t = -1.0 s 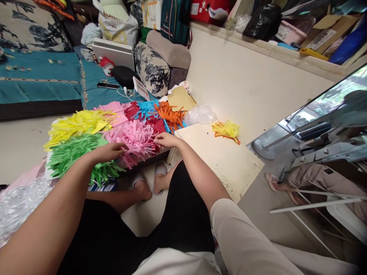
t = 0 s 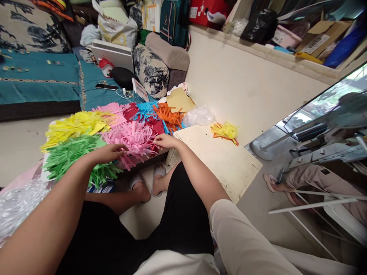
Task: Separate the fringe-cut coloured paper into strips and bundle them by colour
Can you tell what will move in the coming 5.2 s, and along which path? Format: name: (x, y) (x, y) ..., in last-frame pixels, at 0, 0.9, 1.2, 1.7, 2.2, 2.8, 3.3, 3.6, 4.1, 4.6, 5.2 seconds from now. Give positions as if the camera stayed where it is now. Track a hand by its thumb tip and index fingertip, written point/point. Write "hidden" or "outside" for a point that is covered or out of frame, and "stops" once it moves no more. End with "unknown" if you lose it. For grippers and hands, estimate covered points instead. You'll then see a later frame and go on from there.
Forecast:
right hand: (153, 144)/(156, 146) (152, 144)/(155, 146) (152, 143)/(155, 146) (153, 143)/(156, 145) (153, 142)/(157, 145) (153, 142)/(157, 144) (152, 143)/(158, 145) (153, 142)/(158, 145) (164, 130)/(161, 129) (163, 131)/(163, 128) (165, 129)/(165, 130)

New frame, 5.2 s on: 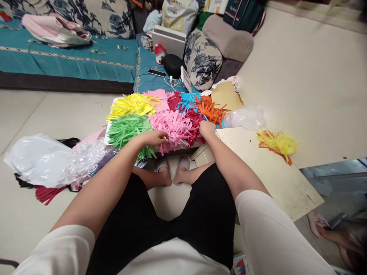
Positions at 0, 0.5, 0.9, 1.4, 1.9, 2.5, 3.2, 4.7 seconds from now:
red fringe-cut paper sheet: (197, 125) (197, 124) (197, 121) (201, 118) (201, 117) (231, 99) (247, 166) (253, 173)
left hand: (167, 142)/(168, 142) (167, 142)/(167, 142) (167, 142)/(168, 142) (168, 142)/(169, 143) (168, 141)/(169, 143) (169, 142)/(169, 142) (248, 174)/(251, 161) (236, 158)/(240, 154)
right hand: (203, 126)/(202, 126) (199, 126)/(201, 126) (202, 116)/(200, 116) (199, 124)/(207, 109) (209, 120)/(208, 114) (238, 101)/(239, 88) (252, 170)/(244, 149) (255, 174)/(262, 176)

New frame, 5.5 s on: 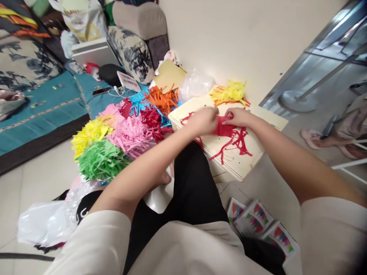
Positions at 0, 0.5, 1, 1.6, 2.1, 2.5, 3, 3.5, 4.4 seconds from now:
red fringe-cut paper sheet: (223, 126) (225, 123) (222, 124) (222, 122) (224, 124) (216, 126) (219, 132) (216, 136) (217, 134)
left hand: (211, 115)/(214, 115) (221, 137)/(217, 126) (216, 129)/(217, 128) (188, 116)/(190, 114) (169, 115)/(179, 104) (206, 135)/(209, 130) (209, 137)/(211, 136) (207, 136)/(207, 138) (208, 132)/(209, 125)
right hand: (223, 123)/(226, 118) (233, 135)/(228, 132) (230, 131)/(226, 118) (216, 137)/(218, 129) (215, 135)/(216, 128) (220, 138)/(220, 133) (226, 139)/(222, 140) (223, 136)/(230, 141) (224, 135)/(228, 139)

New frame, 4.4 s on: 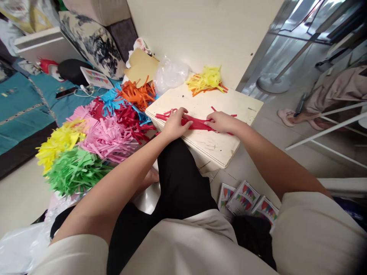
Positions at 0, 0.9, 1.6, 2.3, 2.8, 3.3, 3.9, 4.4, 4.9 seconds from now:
left hand: (189, 123)/(189, 115) (185, 127)/(190, 122) (183, 125)/(188, 124) (186, 126)/(191, 120) (187, 125)/(190, 125) (188, 122)/(190, 121) (208, 145)/(199, 129) stops
right hand: (205, 124)/(210, 127) (206, 120)/(206, 122) (218, 123)/(212, 113) (200, 120)/(198, 121) (204, 122)/(201, 123) stops

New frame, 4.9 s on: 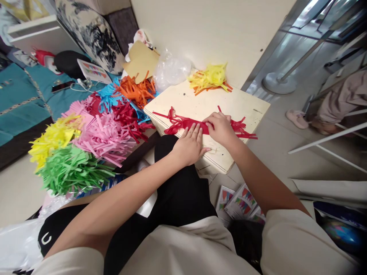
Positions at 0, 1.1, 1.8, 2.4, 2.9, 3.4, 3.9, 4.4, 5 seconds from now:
red fringe-cut paper sheet: (197, 125) (204, 126) (200, 124) (197, 123) (198, 124) (198, 124) (203, 125) stops
left hand: (209, 147)/(202, 130) (205, 143)/(203, 127) (171, 121)/(178, 115) (159, 106)/(154, 101) (186, 131)/(189, 126) (184, 126)/(182, 125) (192, 132)/(196, 125) (205, 142)/(199, 128) (191, 128)/(194, 130)
right hand: (208, 123)/(201, 124) (209, 140)/(203, 129) (213, 136)/(205, 129) (213, 136)/(204, 129) (213, 136)/(204, 129) (213, 135)/(204, 130) (212, 136)/(203, 129) (212, 136)/(205, 129) (214, 133)/(206, 131)

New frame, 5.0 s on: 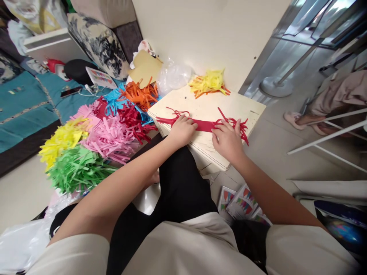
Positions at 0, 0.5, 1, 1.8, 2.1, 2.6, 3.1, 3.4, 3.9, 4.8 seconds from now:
red fringe-cut paper sheet: (205, 125) (201, 126) (202, 125) (202, 133) (201, 132) (201, 133) (202, 133) (202, 133) (205, 133) (201, 127)
left hand: (192, 129)/(195, 131) (192, 129)/(195, 127) (195, 126)/(195, 128) (192, 132)/(191, 136) (192, 128)/(190, 133) (191, 131)/(189, 133) (190, 130)/(188, 133) (191, 130)/(188, 133) (195, 130)/(196, 130) (209, 144)/(202, 127)
right hand: (214, 133)/(206, 131) (207, 130)/(201, 131) (206, 129)/(203, 130) (210, 133)/(211, 138) (209, 129)/(212, 135) (210, 131)/(212, 135) (210, 130)/(211, 134) (211, 131)/(212, 134) (211, 130)/(212, 134) (205, 134)/(197, 125)

